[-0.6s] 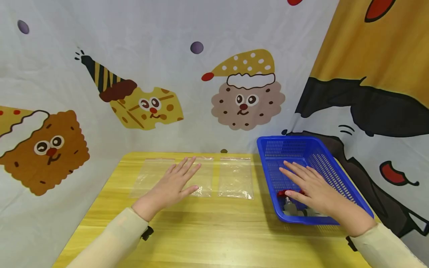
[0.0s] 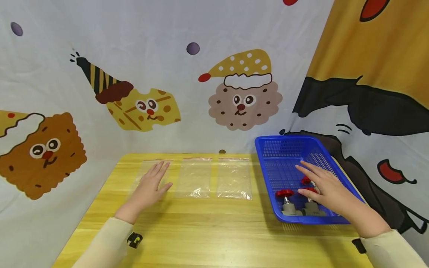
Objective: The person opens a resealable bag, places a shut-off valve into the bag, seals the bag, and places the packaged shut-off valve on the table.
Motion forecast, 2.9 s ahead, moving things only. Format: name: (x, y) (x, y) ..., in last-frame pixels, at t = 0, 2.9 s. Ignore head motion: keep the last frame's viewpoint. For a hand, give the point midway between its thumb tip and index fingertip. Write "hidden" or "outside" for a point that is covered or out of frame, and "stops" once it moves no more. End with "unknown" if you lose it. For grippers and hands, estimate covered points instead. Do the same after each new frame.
left hand: (171, 174) (139, 187)

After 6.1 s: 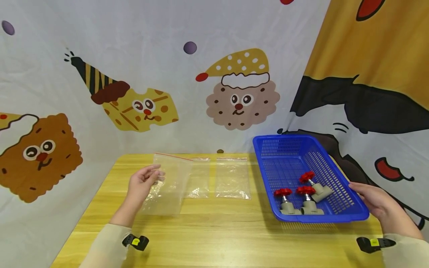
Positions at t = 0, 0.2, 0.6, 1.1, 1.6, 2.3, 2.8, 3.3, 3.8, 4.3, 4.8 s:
clear resealable bag with red zip line: (167, 184) (172, 185) (182, 187) (190, 187) (199, 189) (203, 192) (203, 194) (198, 199) (201, 201) (203, 202) (204, 203)
left hand: (160, 169) (164, 170) (178, 174) (187, 176) (196, 178) (201, 181) (201, 179) (213, 192) (210, 194) (211, 197) (210, 198)

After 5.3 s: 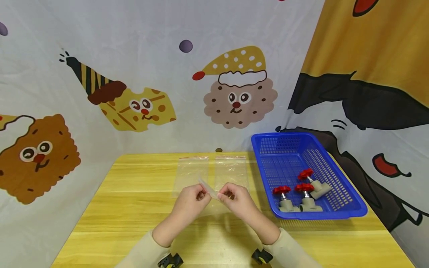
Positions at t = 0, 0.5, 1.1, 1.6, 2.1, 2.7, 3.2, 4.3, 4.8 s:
clear resealable bag with red zip line: (204, 203) (204, 202) (208, 196) (202, 193) (199, 198) (203, 201) (202, 200) (196, 199) (196, 200)
left hand: (209, 198) (209, 197) (201, 199) (205, 192) (206, 183) (209, 185) (209, 180) (207, 176) (208, 175)
right hand: (219, 197) (220, 195) (234, 184) (226, 194) (216, 197) (220, 195) (223, 194) (215, 197) (216, 198)

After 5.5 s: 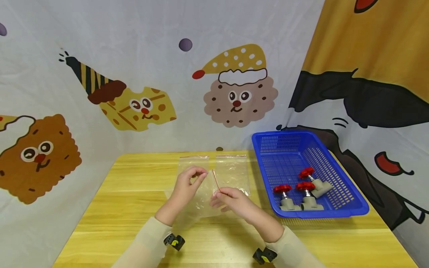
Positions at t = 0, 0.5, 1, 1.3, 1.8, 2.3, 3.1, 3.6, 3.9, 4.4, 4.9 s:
right hand: (214, 198) (220, 189) (261, 182) (282, 179) (291, 184) (292, 191) (290, 200) (288, 205) (288, 205) (287, 203) (285, 199)

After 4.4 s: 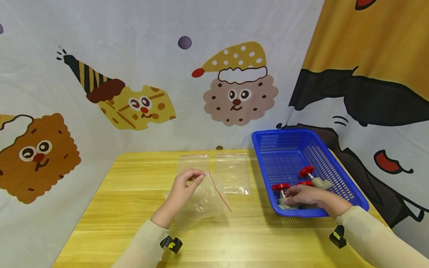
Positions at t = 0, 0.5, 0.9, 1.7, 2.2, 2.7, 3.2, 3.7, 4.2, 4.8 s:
gray shut-off valve with red handwheel: (284, 198) (283, 195) (285, 187) (291, 177) (294, 172) (284, 169) (263, 174) (249, 181) (243, 182) (236, 183)
right hand: (287, 202) (285, 198) (288, 189) (296, 175) (302, 170) (294, 167) (270, 172) (257, 179) (251, 182) (241, 187)

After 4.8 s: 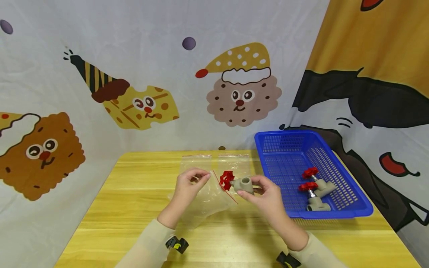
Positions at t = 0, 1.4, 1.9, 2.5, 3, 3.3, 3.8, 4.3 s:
clear resealable bag with red zip line: (203, 199) (202, 196) (202, 193) (201, 195) (200, 191) (199, 191) (197, 188) (198, 187)
gray shut-off valve with red handwheel: (238, 183) (224, 190) (220, 192) (216, 198) (218, 195) (216, 194) (214, 191) (213, 190)
left hand: (211, 176) (218, 179) (220, 180) (220, 180) (217, 178) (216, 177) (213, 176) (211, 174)
right hand: (243, 188) (229, 188) (224, 190) (220, 196) (222, 192) (223, 192) (223, 191) (226, 193)

